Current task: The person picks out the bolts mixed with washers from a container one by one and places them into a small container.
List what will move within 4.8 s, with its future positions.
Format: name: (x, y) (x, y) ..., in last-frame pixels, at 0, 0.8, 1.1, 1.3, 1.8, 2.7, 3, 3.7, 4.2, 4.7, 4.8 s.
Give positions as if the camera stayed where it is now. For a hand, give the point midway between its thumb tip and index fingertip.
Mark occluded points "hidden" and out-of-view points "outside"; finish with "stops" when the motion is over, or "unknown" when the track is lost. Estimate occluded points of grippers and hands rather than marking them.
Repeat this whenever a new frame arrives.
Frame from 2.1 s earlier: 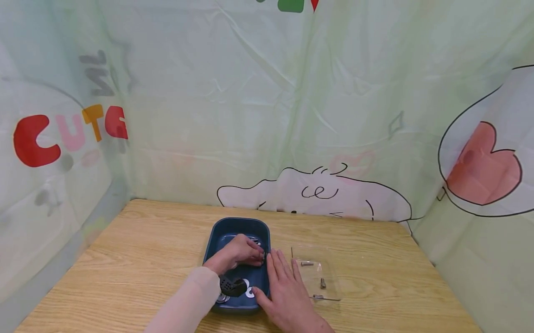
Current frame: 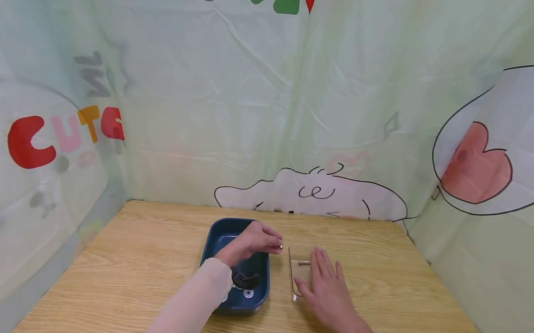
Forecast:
silver bolt: (280, 247) (302, 257) (306, 259) (310, 262) (304, 274) stops
left hand: (295, 240) (316, 251) (321, 252) (324, 255) (322, 253) (296, 236) (286, 233) (263, 234) stops
right hand: (316, 263) (330, 266) (334, 267) (335, 268) (334, 268) (317, 259) (308, 259) unknown

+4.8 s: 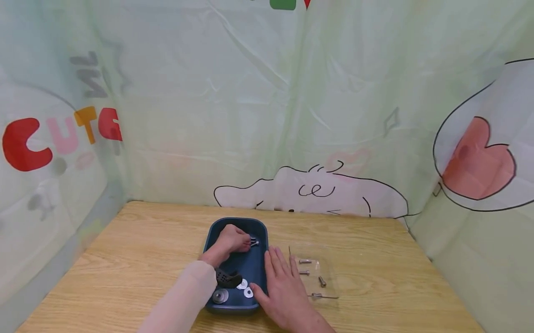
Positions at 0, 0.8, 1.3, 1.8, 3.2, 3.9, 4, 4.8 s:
silver bolt: (254, 243) (256, 243) (257, 242) (259, 244) (269, 234) (293, 242) (296, 244) (310, 257)
left hand: (262, 238) (266, 237) (268, 237) (274, 243) (283, 232) (308, 242) (310, 243) (323, 252)

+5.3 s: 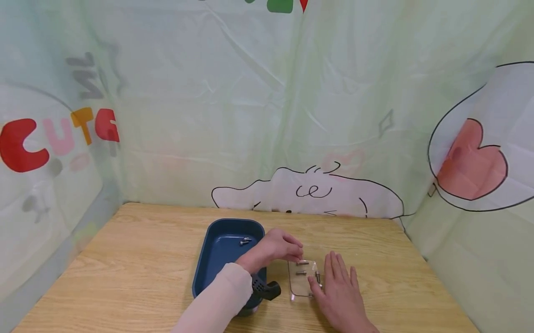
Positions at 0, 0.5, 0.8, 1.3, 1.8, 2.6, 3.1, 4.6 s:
silver bolt: (244, 242) (244, 242) (244, 242) (244, 242) (244, 242) (244, 242) (247, 243) (256, 249)
left hand: (315, 248) (302, 239) (292, 234) (276, 232) (259, 232) (250, 235) (255, 238) (270, 244)
right hand: (331, 265) (324, 259) (313, 257) (292, 258) (273, 263) (265, 268) stops

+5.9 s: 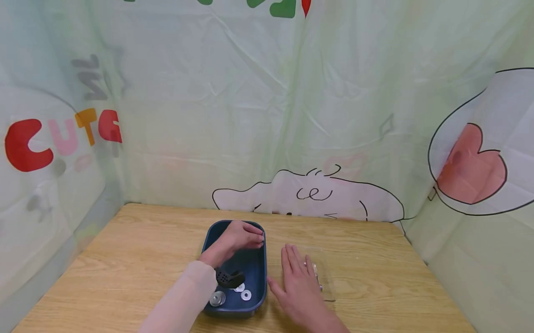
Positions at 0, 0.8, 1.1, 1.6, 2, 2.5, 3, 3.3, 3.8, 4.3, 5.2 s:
silver bolt: (263, 235) (285, 240) (294, 244) (304, 252) (309, 258) (308, 273) stops
left hand: (276, 235) (299, 239) (308, 244) (316, 253) (320, 255) (316, 252) (303, 243) (294, 239) (279, 234) (266, 233) (256, 235)
right hand: (287, 262) (317, 263) (323, 265) unknown

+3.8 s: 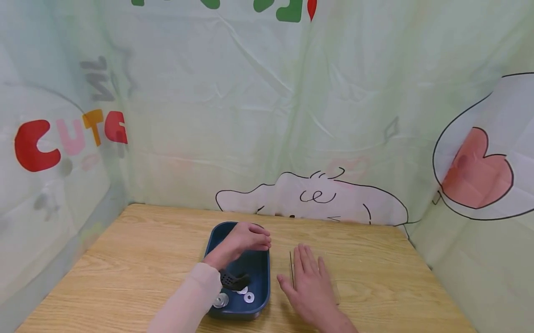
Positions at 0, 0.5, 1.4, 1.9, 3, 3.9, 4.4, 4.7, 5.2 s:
silver bolt: (252, 244) (252, 244) (252, 244) (252, 243) (261, 250) (265, 238) (280, 241) (290, 242) (304, 251)
left hand: (283, 236) (269, 235) (259, 237) (262, 237) (275, 245) (278, 238) (292, 239) (302, 242) (316, 251)
right hand: (299, 261) (286, 261) unknown

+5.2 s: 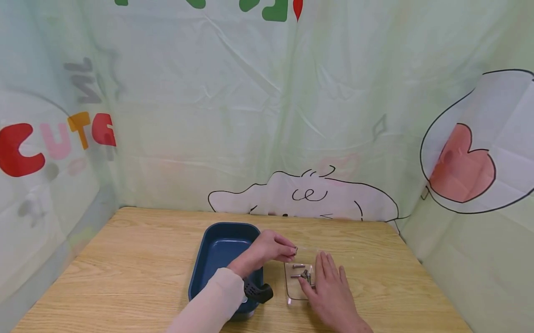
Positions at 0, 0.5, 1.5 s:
silver bolt: (296, 250) (301, 256) (304, 267)

